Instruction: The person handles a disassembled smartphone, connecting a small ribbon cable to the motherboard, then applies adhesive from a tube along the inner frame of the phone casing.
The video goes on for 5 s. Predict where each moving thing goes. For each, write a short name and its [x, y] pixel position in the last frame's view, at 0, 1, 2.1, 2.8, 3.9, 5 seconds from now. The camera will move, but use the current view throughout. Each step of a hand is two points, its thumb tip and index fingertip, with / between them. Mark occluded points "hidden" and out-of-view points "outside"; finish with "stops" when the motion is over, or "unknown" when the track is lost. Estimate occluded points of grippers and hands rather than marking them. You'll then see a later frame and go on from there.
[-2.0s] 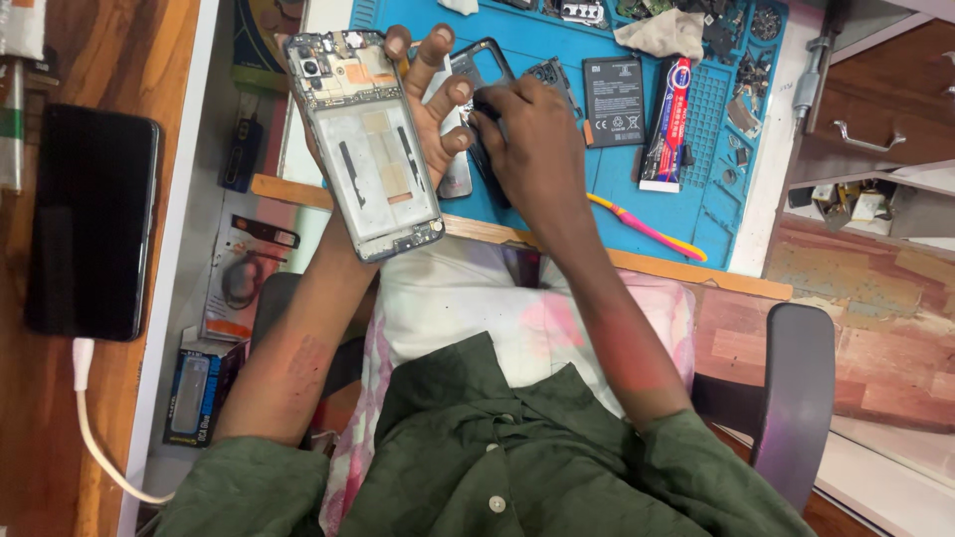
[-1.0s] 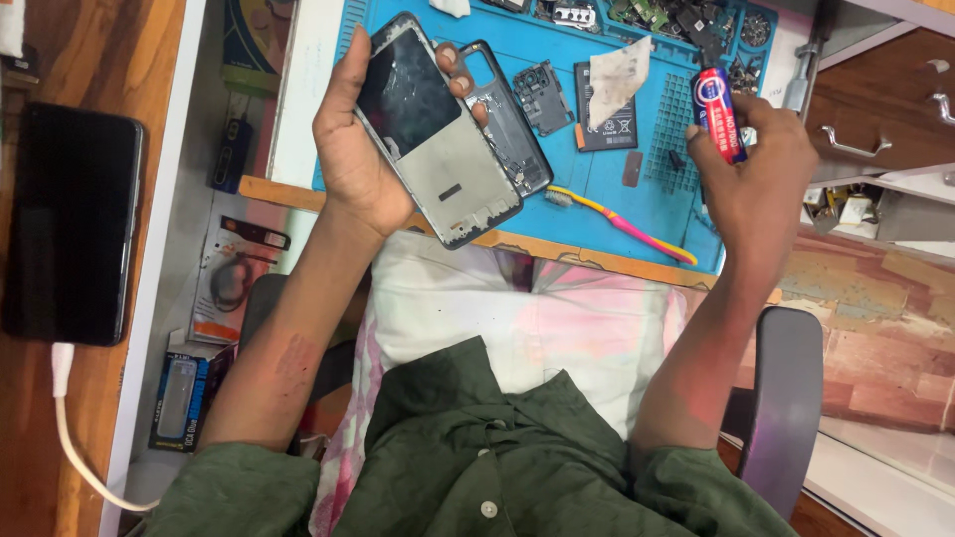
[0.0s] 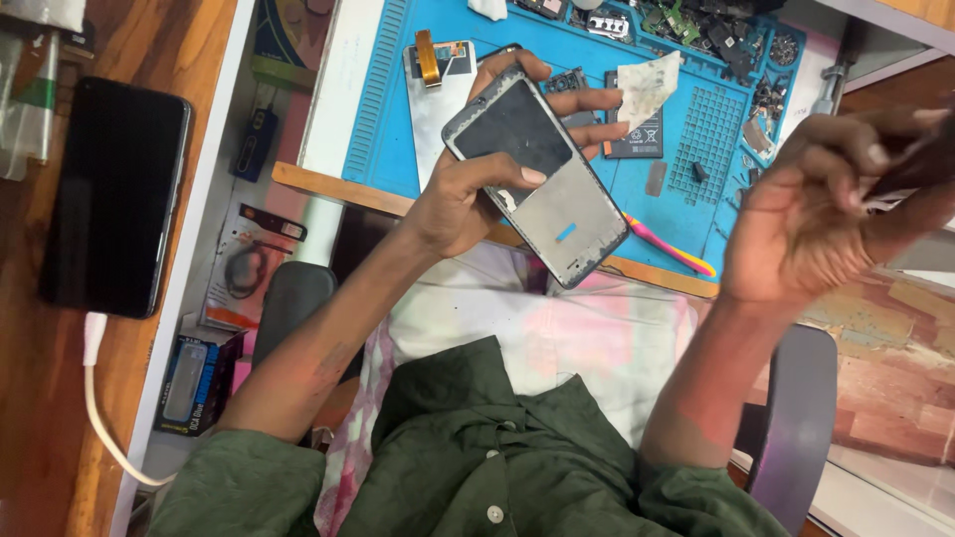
disassembled smartphone frame: [534, 176] [556, 237] [522, 185] stops
red and blue adhesive tube: [913, 167] [781, 119] [597, 184] [599, 188] [604, 191] [605, 193]
left hand: [526, 184]/[537, 75] [560, 170]/[592, 147] [509, 152]/[558, 91] [506, 159]/[557, 93] stops
right hand: [925, 179]/[908, 136] [827, 134]/[782, 119] [588, 182]/[590, 137] [592, 185]/[592, 140] stops

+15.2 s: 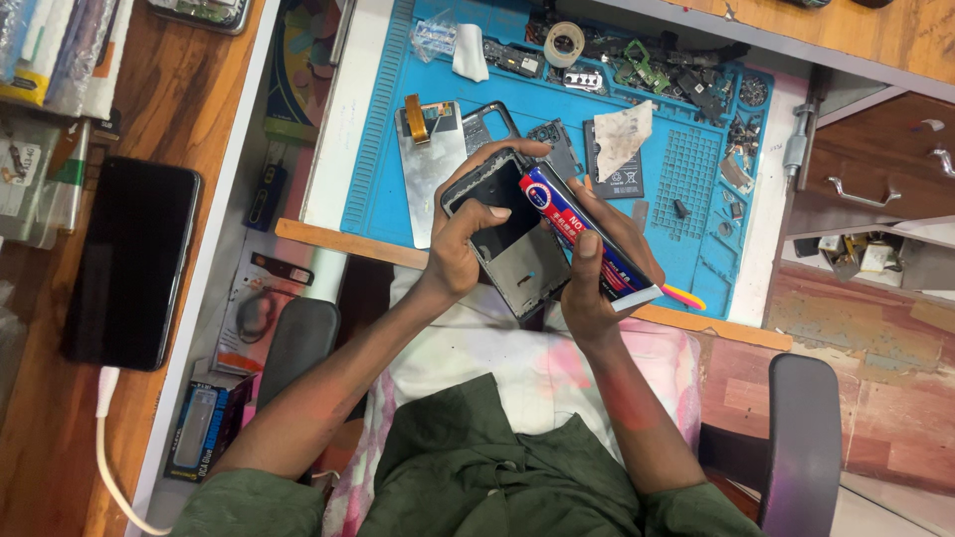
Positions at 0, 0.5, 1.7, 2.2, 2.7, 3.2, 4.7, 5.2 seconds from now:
disassembled smartphone frame: [507, 234] [507, 233] [502, 227] [495, 196] [596, 238] [570, 233] [525, 185] [526, 184]
red and blue adhesive tube: [588, 236] [587, 236] [580, 240] [644, 218] [697, 179] [688, 199] [541, 248] [542, 247]
left hand: [491, 216]/[537, 151] [490, 215]/[537, 150] [485, 211]/[528, 145] [470, 180]/[478, 130] [542, 316]/[589, 179] [509, 176]/[591, 149] [478, 156]/[545, 124] [477, 157]/[546, 125]
right hand: [584, 229]/[587, 192] [584, 229]/[587, 192] [576, 232]/[580, 196] [680, 227]/[660, 177] [751, 199]/[672, 184] [732, 214]/[691, 164] [534, 243]/[536, 208] [536, 243]/[534, 210]

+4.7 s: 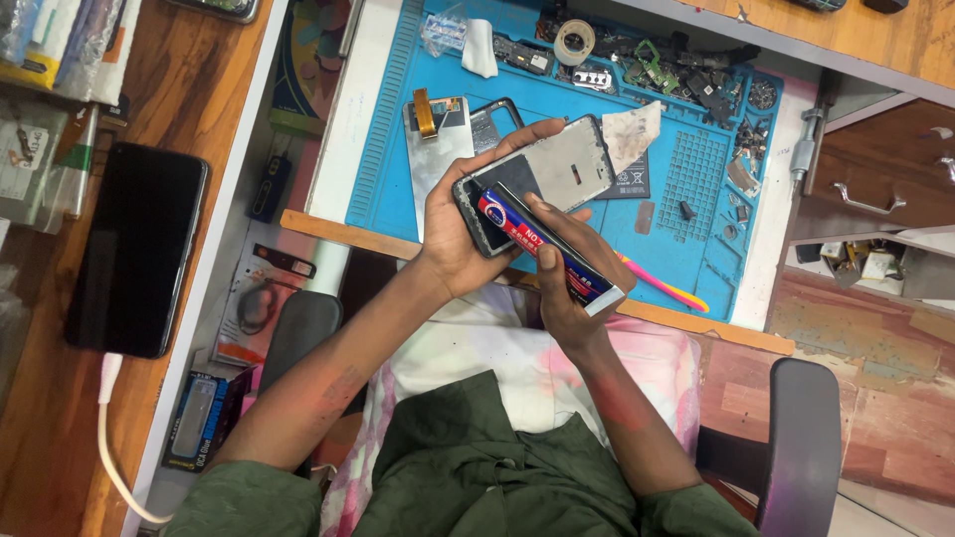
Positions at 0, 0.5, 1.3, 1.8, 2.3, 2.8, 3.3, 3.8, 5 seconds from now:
red and blue adhesive tube: [548, 248] [548, 247] [552, 245] [556, 244] [552, 246] [564, 242] [558, 244] [567, 240] [569, 240]
right hand: [541, 242]/[543, 207] [542, 242]/[542, 209] [550, 239]/[546, 205] [553, 236]/[551, 202] [549, 242]/[545, 208] [563, 233]/[560, 200] [557, 237]/[553, 204] [568, 233]/[562, 201] [570, 235]/[565, 199]

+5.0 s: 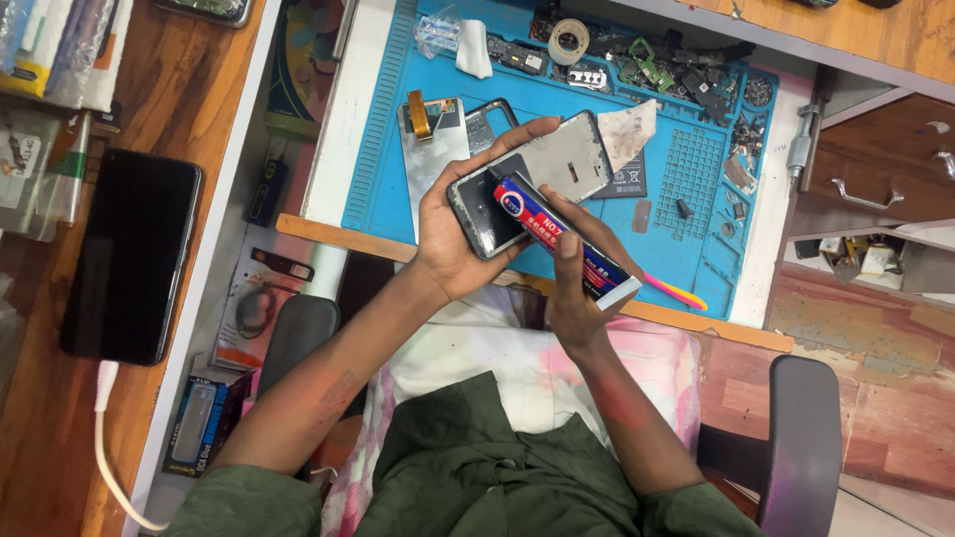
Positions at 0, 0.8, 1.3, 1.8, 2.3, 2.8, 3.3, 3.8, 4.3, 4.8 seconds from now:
red and blue adhesive tube: [564, 239] [562, 241] [568, 237] [561, 241] [575, 234] [570, 237] [578, 233] [574, 236] [586, 232] [581, 233]
right hand: [564, 233]/[559, 198] [563, 234]/[557, 199] [570, 233]/[565, 197] [560, 235]/[554, 200] [578, 229]/[573, 194] [573, 230]/[566, 195] [583, 230]/[576, 192] [577, 231]/[570, 197] [593, 227]/[583, 190] [585, 228]/[577, 195]

